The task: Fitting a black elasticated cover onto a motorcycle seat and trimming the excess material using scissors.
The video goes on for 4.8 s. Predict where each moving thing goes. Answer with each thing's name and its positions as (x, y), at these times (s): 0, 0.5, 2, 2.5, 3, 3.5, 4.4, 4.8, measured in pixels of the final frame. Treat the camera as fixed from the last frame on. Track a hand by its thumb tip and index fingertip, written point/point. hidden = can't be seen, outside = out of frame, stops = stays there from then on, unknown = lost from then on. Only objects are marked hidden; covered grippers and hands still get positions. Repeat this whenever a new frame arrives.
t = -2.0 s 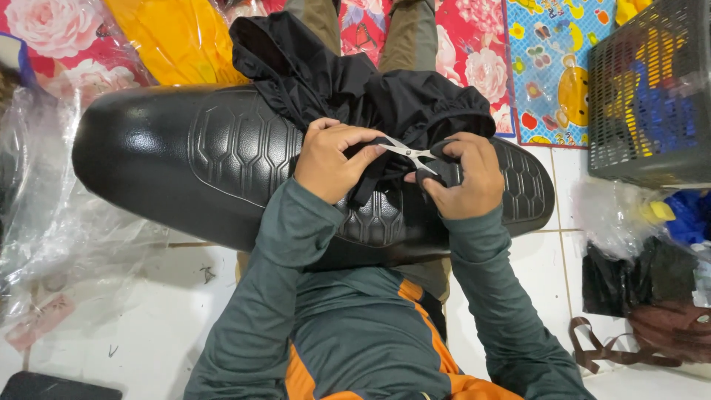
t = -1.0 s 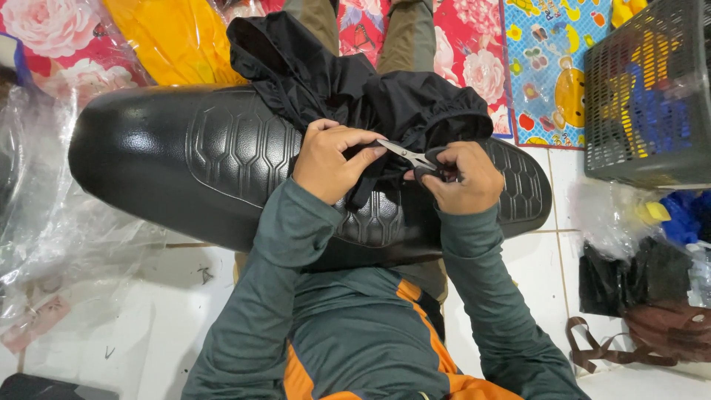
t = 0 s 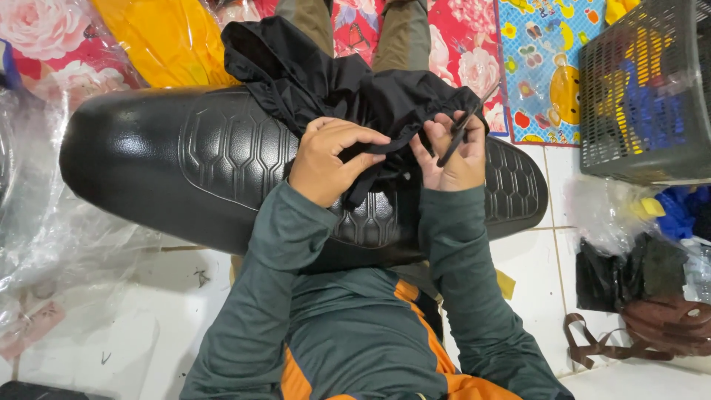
black-handled scissors: (461, 129) (469, 134) (471, 178) (444, 159) (441, 151) (449, 147) (467, 158) (452, 180)
black elasticated seat cover: (355, 98) (356, 97) (364, 102) stops
left hand: (386, 156)/(384, 142) (388, 154)/(382, 141) (377, 143)/(392, 140) (371, 146)/(390, 150) (381, 150)/(390, 153) (383, 147)/(391, 138) (392, 159)/(390, 147) (391, 163)/(391, 152)
right hand: (433, 128)/(457, 116) (436, 132)/(468, 121) (435, 175)/(456, 154) (408, 160)/(438, 146) (408, 151)/(437, 138) (412, 153)/(441, 140) (430, 164)/(456, 140) (402, 167)/(442, 168)

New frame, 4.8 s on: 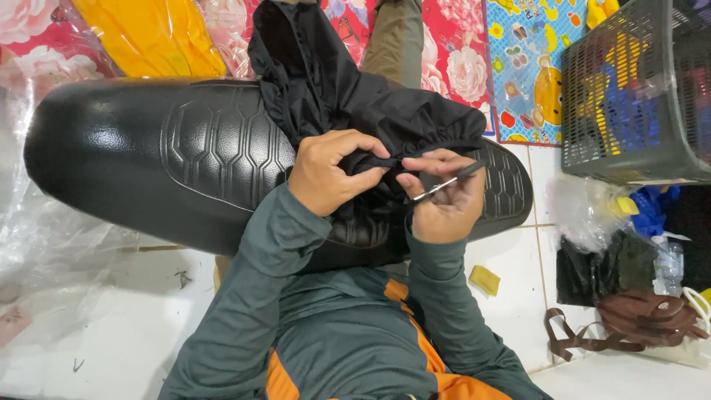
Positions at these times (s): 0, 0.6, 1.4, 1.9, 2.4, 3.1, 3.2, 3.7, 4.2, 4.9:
black-handled scissors: (447, 183) (424, 180) (444, 165) (429, 163) (422, 160) (415, 163) (416, 162) (420, 162) (425, 162) (428, 139)
black elasticated seat cover: (359, 108) (354, 109) (353, 108) (348, 100) (346, 99) (344, 104) (343, 105) (343, 109) (344, 107) (349, 112)
left hand: (385, 165)/(385, 154) (388, 168)/(383, 158) (393, 164)/(399, 150) (367, 137)/(369, 139) (365, 133)/(368, 134) (376, 144)/(376, 143) (375, 144)/(377, 143) (378, 148)/(379, 148) (374, 146)/(377, 145) (386, 211)/(383, 208)
right hand: (396, 169)/(436, 171) (399, 166)/(424, 176) (410, 154)/(447, 154) (398, 183)/(432, 155) (407, 176)/(455, 157) (445, 177)/(458, 153) (446, 178)/(458, 149) (448, 170)/(458, 148) (442, 165)/(453, 151) (408, 151)/(436, 131)

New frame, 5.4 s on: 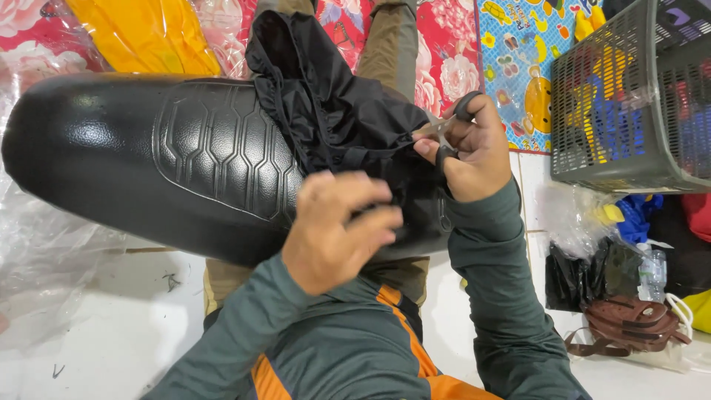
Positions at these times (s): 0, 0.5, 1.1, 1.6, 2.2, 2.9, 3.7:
black-handled scissors: (441, 131) (445, 130) (438, 167) (432, 184) (456, 189) (527, 189) (534, 199)
black elasticated seat cover: (347, 118) (343, 112) (337, 120) (336, 118) (344, 119) (365, 119) (376, 121)
left hand: (393, 232)/(397, 215) (350, 151)/(364, 145) (368, 177)/(370, 165) (372, 185)/(370, 168) (326, 143)/(335, 158) (289, 120)/(278, 139) (289, 151)/(307, 142)
right hand: (415, 141)/(445, 114) (412, 146)/(431, 115) (414, 183)/(426, 153) (413, 193)/(428, 167) (465, 177)/(470, 179) (517, 176)/(535, 179) (523, 184)/(541, 188)

